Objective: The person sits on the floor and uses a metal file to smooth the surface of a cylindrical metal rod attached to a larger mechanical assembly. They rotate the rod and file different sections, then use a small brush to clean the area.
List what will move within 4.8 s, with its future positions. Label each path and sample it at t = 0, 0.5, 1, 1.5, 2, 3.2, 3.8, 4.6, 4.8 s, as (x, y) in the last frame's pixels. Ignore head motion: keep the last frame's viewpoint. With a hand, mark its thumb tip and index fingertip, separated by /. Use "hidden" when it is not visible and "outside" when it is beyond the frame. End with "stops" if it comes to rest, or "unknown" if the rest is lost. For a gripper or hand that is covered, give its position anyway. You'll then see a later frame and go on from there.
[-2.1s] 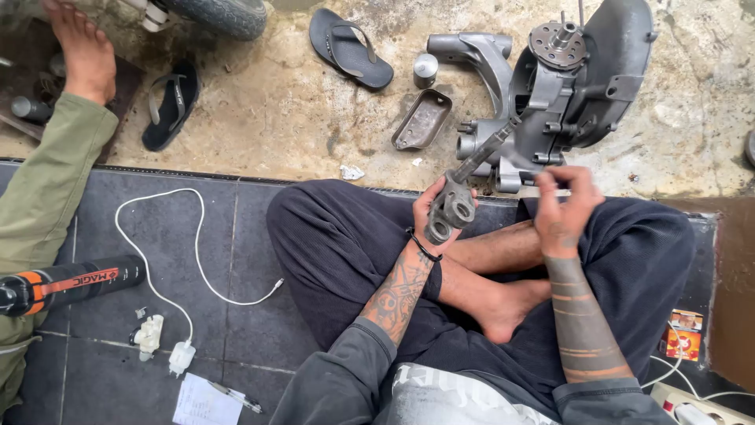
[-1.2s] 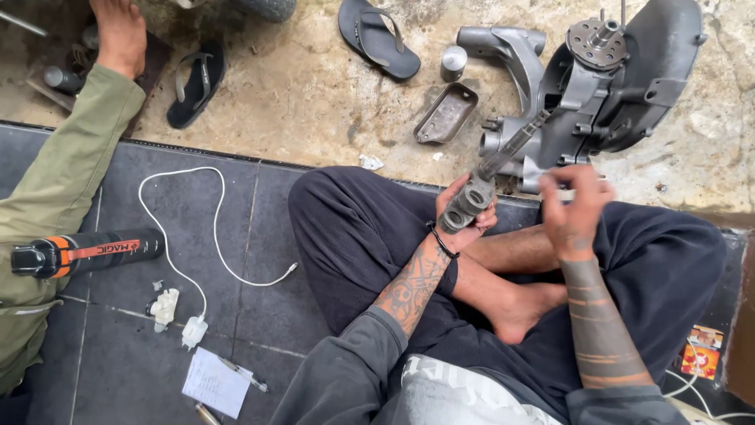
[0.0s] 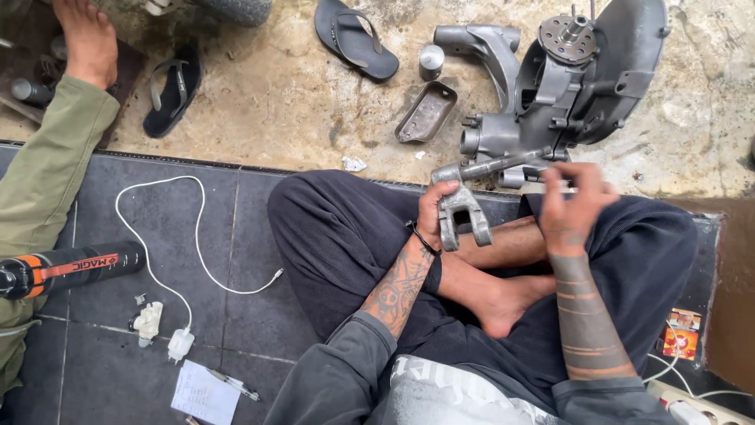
small toothbrush-style brush: (552, 179) (532, 175) (530, 185) (522, 184) (523, 178) (525, 167) (514, 169) (519, 167) (507, 172)
left hand: (455, 183)/(453, 178) (450, 175)/(451, 170) (454, 174)/(460, 177) (455, 177)/(461, 170) (461, 184)/(452, 172) (469, 200)/(453, 174) stops
right hand: (547, 168)/(557, 168) (530, 169)/(541, 169) (529, 173)/(536, 170) (527, 171)/(534, 169) (527, 171)/(534, 170) (528, 168)/(530, 166) (523, 174)/(525, 171) (526, 172)/(527, 170) (518, 176)/(520, 173)

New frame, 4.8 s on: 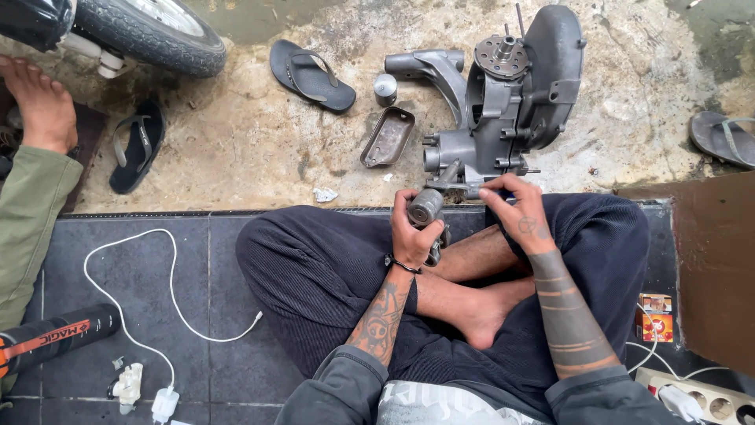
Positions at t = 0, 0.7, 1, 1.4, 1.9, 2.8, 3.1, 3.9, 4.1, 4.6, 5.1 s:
forked metal link with cylindrical shaft: (427, 205) (422, 203) (421, 205) (422, 205) (415, 205) (407, 209) stops
small toothbrush-style brush: (470, 188) (482, 170) (473, 184) (490, 169) (496, 164) (479, 177) (495, 169) (502, 171) (477, 189) (475, 191) (485, 178)
left hand: (436, 222)/(421, 199) (433, 219)/(416, 195) (432, 220)/(416, 197) (433, 220)/(418, 197) (420, 214)/(410, 196) (405, 211)/(407, 194) (397, 208)/(408, 194) stops
right hand: (480, 191)/(482, 187) (490, 180)/(493, 177) (482, 187)/(484, 182) (497, 173)/(502, 172) (504, 172)/(508, 168) (496, 175)/(500, 170) (504, 172)/(508, 167) (509, 172)/(516, 169) (480, 189)/(490, 184) (473, 191)/(482, 188) (487, 178)/(490, 176)

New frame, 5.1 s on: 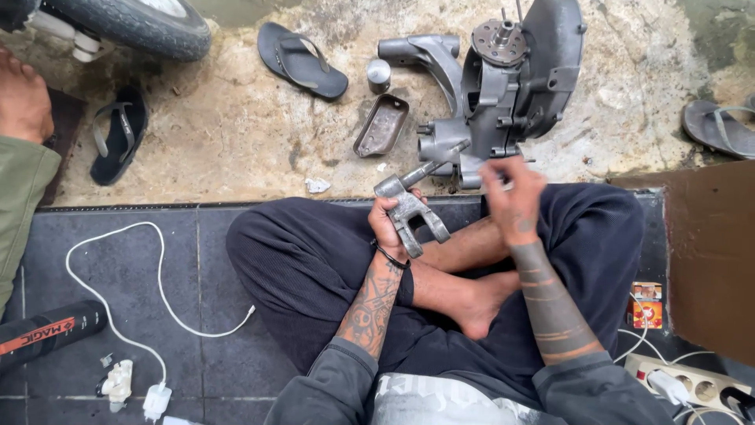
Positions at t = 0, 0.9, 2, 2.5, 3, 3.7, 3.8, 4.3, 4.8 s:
small toothbrush-style brush: (481, 169) (468, 176) (502, 171) (505, 174) (510, 166) (519, 157) (524, 154) (540, 162) (535, 180)
left hand: (396, 197)/(409, 188) (388, 193)/(405, 187) (385, 182)/(416, 187) (387, 184)/(415, 188) (386, 184)/(415, 189) (386, 189)/(419, 190) (388, 189)/(420, 192) (389, 194)/(426, 196) (396, 194)/(426, 198)
right hand: (483, 169)/(486, 167) (476, 178)/(481, 171) (505, 167)/(510, 163) (504, 168)/(512, 164) (513, 164)/(521, 163) (531, 165)/(534, 161) (538, 162)/(541, 159) (554, 166)/(555, 166) (562, 180)/(563, 177)

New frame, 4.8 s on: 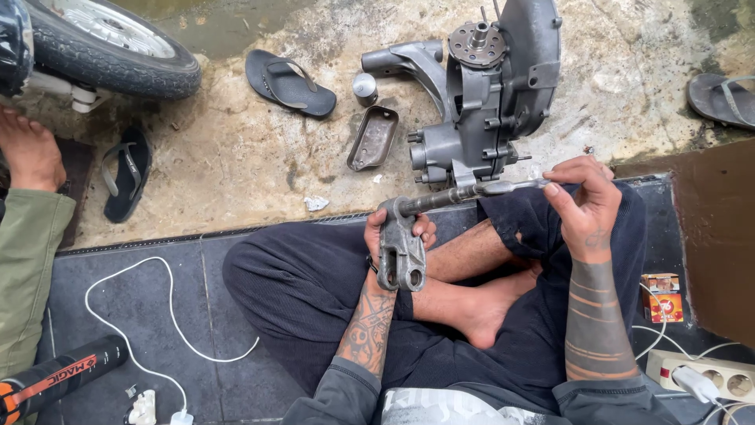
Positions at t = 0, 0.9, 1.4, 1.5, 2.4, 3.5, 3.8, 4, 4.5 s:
forked metal link with cylindrical shaft: (400, 224) (403, 224) (403, 223) (403, 224) (402, 224) (400, 226) (408, 241) (416, 270) (436, 329)
small toothbrush-style brush: (519, 185) (530, 183) (532, 188) (530, 185) (524, 185) (583, 158) (468, 259) (521, 243) (525, 341)
left hand: (382, 211)/(411, 212) (386, 212)/(413, 211) (386, 213)/(414, 213) (386, 212)/(414, 211) (383, 212)/(415, 209) (383, 212)/(421, 213) (389, 233)/(419, 233) (401, 263)/(429, 263) (422, 324)/(453, 315)
right hand: (546, 183)/(548, 180) (558, 180)/(564, 179) (561, 187)/(566, 184) (560, 185)/(565, 182) (553, 184)/(557, 183) (583, 175)/(572, 180) (478, 264)/(473, 255) (546, 255)/(550, 249) (563, 343)/(575, 343)

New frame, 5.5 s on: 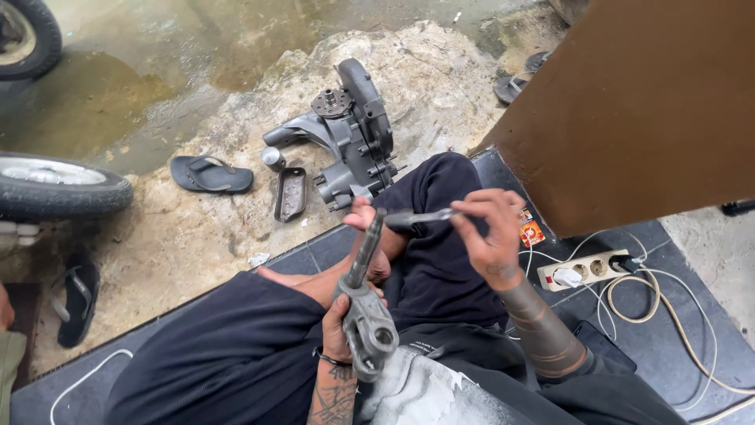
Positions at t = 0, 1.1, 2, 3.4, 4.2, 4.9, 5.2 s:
forked metal link with cylindrical shaft: (360, 295) (340, 297) (325, 286) (237, 188) (286, 199) (289, 210) (287, 220)
small toothbrush-style brush: (427, 217) (380, 244) (341, 239) (310, 162) (317, 135) (335, 113) (316, 142)
left hand: (346, 297)/(375, 290) (322, 296)/(348, 275) (309, 288)/(334, 269) (214, 163)/(241, 152) (269, 189)/(290, 181) (274, 207)/(287, 194) (275, 216)/(285, 196)
right hand: (453, 214)/(455, 207) (404, 233)/(405, 228) (357, 229)/(356, 226) (329, 145)/(325, 140) (326, 127)/(329, 119) (352, 109)/(353, 104) (329, 137)/(316, 132)

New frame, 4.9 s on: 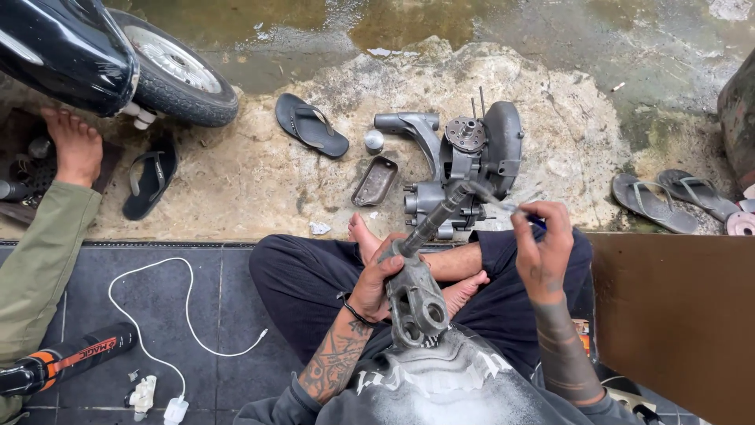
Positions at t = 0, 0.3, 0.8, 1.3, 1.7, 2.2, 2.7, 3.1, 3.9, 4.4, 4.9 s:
forked metal link with cylindrical shaft: (410, 262) (403, 269) (393, 262) (392, 264) (393, 269) (395, 266) (391, 273) (392, 265) (381, 261) (391, 251) (392, 244)
small toothbrush-style brush: (501, 204) (476, 231) (466, 200) (473, 209) (473, 212) (483, 213) (480, 218) (478, 214) (460, 218) (452, 224) (443, 230)
left hand: (401, 257)/(412, 242) (397, 263)/(409, 243) (384, 255)/(405, 255) (381, 260)/(408, 260) (381, 260)/(407, 268) (387, 262)/(404, 253) (391, 266)/(399, 244) (403, 268)/(397, 239) (397, 269)/(384, 243) (402, 256)/(398, 238) (395, 253)/(392, 236)
right hand: (521, 213)/(524, 207) (492, 236)/(481, 223) (483, 206)/(479, 199) (482, 210)/(474, 206) (490, 211)/(483, 205) (496, 214)/(489, 207) (492, 217)/(485, 211) (492, 216)/(484, 209) (471, 225)/(466, 221) (462, 238)/(453, 236) (446, 240)/(440, 239)

